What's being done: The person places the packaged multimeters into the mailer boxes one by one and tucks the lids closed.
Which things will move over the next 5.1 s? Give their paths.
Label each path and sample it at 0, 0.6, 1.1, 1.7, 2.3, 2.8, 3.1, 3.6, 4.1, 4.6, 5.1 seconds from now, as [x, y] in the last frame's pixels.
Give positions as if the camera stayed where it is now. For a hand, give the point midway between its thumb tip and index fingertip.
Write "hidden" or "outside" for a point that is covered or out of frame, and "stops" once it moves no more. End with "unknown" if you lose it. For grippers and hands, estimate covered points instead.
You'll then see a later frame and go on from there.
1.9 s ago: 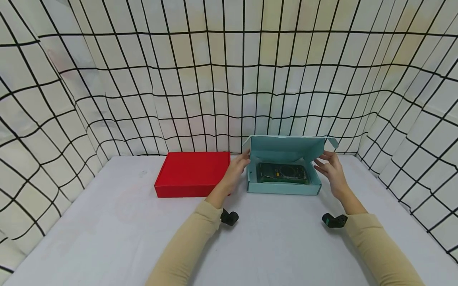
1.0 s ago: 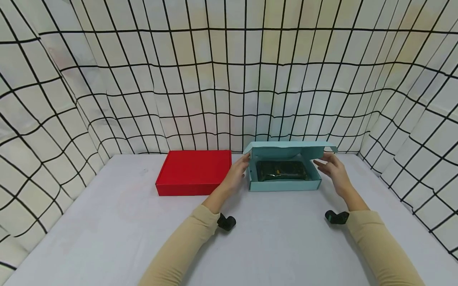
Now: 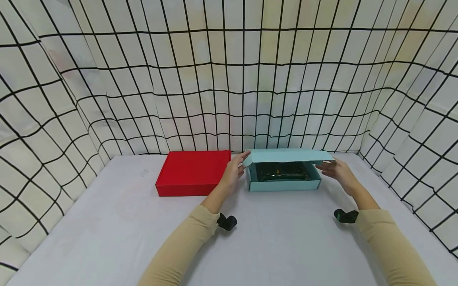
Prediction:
left hand: [238, 155] [240, 155] [241, 156] [242, 161] [243, 164] [247, 166] [247, 169] [247, 174] [248, 177] [249, 179] [248, 181]
right hand: [314, 158] [313, 165] [315, 158] [314, 161] [310, 163] [308, 165] [307, 167] [304, 172] [301, 175] [300, 177] unknown

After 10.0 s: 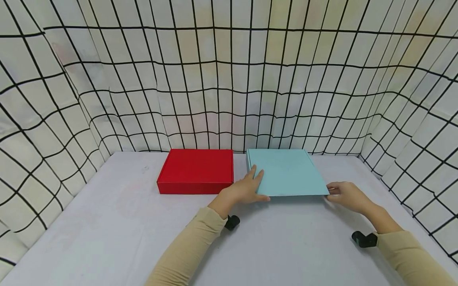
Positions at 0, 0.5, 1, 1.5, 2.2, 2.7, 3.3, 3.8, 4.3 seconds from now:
right hand: [316, 193] [313, 194] [313, 192] [309, 184] stops

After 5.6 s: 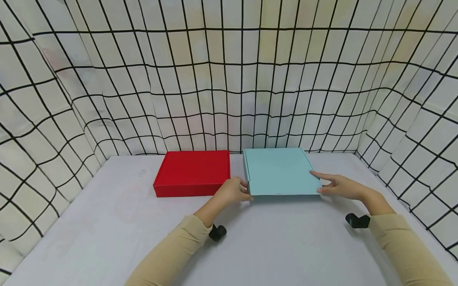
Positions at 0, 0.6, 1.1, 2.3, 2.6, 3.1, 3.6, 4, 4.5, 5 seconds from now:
left hand: [241, 193] [244, 182] [247, 177] [251, 180] stops
right hand: [304, 180] [303, 181] [300, 179] [297, 179] [293, 179] stops

